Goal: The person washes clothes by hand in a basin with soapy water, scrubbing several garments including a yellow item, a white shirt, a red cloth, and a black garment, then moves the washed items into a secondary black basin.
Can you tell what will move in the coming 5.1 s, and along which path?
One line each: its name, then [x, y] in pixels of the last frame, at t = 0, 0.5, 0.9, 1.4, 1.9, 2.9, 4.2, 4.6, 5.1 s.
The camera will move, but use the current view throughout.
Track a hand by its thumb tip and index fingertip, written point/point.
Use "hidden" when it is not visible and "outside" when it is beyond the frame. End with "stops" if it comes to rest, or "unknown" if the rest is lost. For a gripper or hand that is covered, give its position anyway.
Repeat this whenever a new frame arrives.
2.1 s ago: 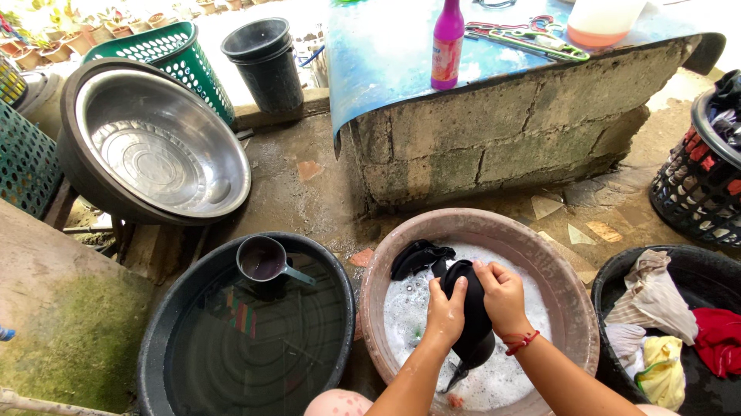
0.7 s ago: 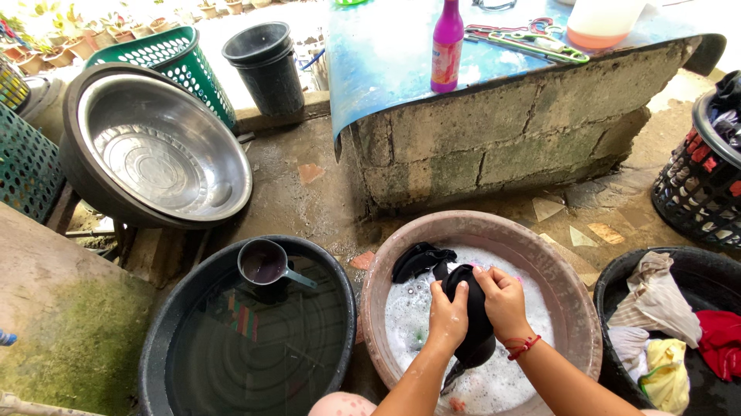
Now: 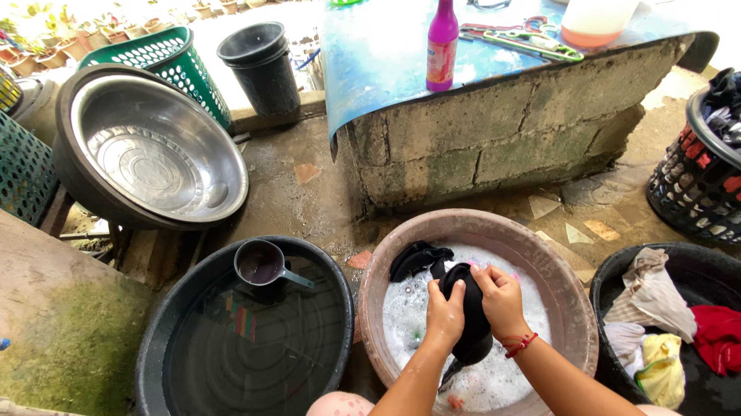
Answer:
black padded bra: [469, 317] [470, 315] [476, 297] [464, 327] [453, 297] [438, 304] [486, 312] [488, 301] [475, 299]
left hand: [460, 281]/[447, 281] [460, 282]/[448, 280] [454, 277]/[461, 281] [456, 291]/[468, 292] [457, 292]/[460, 290] [453, 303]/[458, 319] [449, 300]/[479, 281] [460, 290]/[464, 288] [443, 277]/[472, 282]
right hand: [476, 267]/[482, 289] [477, 267]/[482, 288] [503, 255]/[496, 273] [472, 263]/[472, 278] [457, 310]/[471, 299] [461, 308]/[461, 309] [510, 283]/[478, 293] [513, 276]/[497, 276] [508, 287]/[496, 285]

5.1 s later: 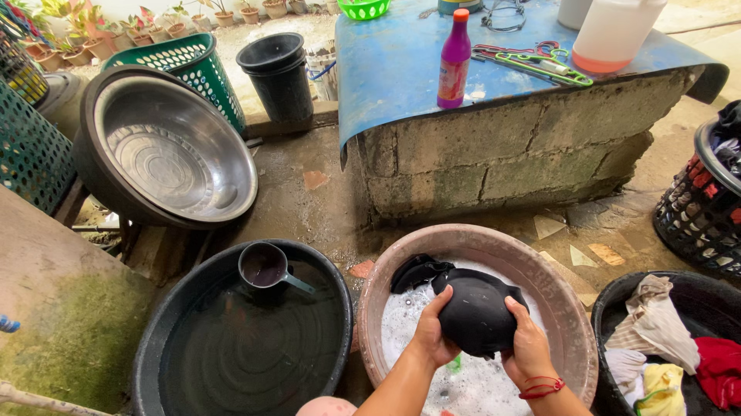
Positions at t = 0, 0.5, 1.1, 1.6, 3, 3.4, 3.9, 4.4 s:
black padded bra: [477, 312] [483, 332] [462, 342] [446, 384] [708, 400] stops
green garment: [454, 361] [454, 361] [454, 361] [454, 361] [454, 361] [454, 361] [454, 361] [475, 284]
left hand: [447, 286]/[475, 293] [487, 325]/[474, 325] [451, 303]/[463, 310] [461, 346]/[462, 351] [422, 326]/[417, 325] [412, 365]/[406, 356] [424, 388]/[423, 374] [440, 359]/[435, 338]
right hand: [511, 300]/[499, 297] [518, 300]/[471, 313] [477, 316]/[485, 333] [440, 395]/[441, 390] [515, 358]/[528, 355] [450, 334]/[463, 335] [446, 369]/[460, 354] [468, 364]/[468, 358]

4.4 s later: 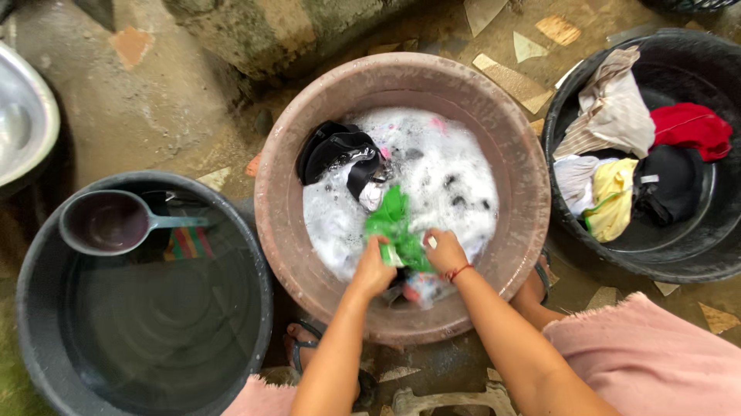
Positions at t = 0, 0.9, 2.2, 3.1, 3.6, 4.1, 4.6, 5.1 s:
green garment: [397, 231] [411, 296] [407, 292] [421, 286] [397, 274] [393, 284] stops
left hand: [393, 262]/[383, 240] [358, 255]/[347, 241] [419, 218]/[436, 214] [409, 214]/[430, 211] [414, 210]/[438, 208] [406, 210]/[430, 208] [385, 202]/[411, 196] [392, 214]/[420, 206]
right hand: [427, 246]/[426, 239] [457, 225]/[463, 210] [402, 220]/[407, 212] [367, 353]/[344, 332] [410, 228]/[412, 206] [403, 251]/[395, 239] [380, 322]/[370, 303] [403, 227]/[399, 203]

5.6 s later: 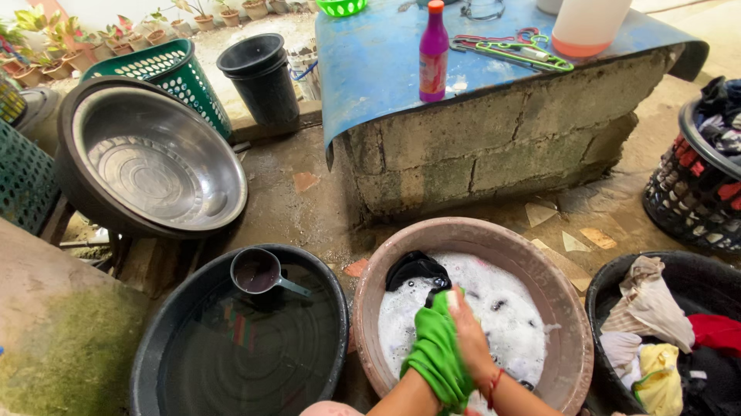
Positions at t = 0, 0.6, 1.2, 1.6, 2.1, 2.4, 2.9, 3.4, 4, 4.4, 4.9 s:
green garment: [439, 350] [465, 357] [464, 358] [478, 344] [463, 358] [466, 349] [455, 330] [449, 342] [459, 362] [448, 352] [461, 356]
left hand: [440, 305]/[463, 310] [455, 306]/[478, 312] [473, 310]/[495, 317] [465, 300]/[486, 303] [470, 307]/[489, 312] [476, 317]/[494, 321] [448, 294]/[466, 294] [462, 307]/[478, 309] [476, 320]/[490, 322] [467, 311]/[481, 311] [474, 335]/[483, 335]
right hand: [456, 307]/[455, 288] [490, 309]/[483, 307] [498, 314]/[483, 313] [502, 320]/[486, 319] [489, 328]/[489, 321] [509, 307]/[489, 307] [494, 315]/[486, 311] [461, 333]/[458, 322] [482, 312]/[473, 321] [476, 326]/[465, 327] [490, 308]/[478, 312]

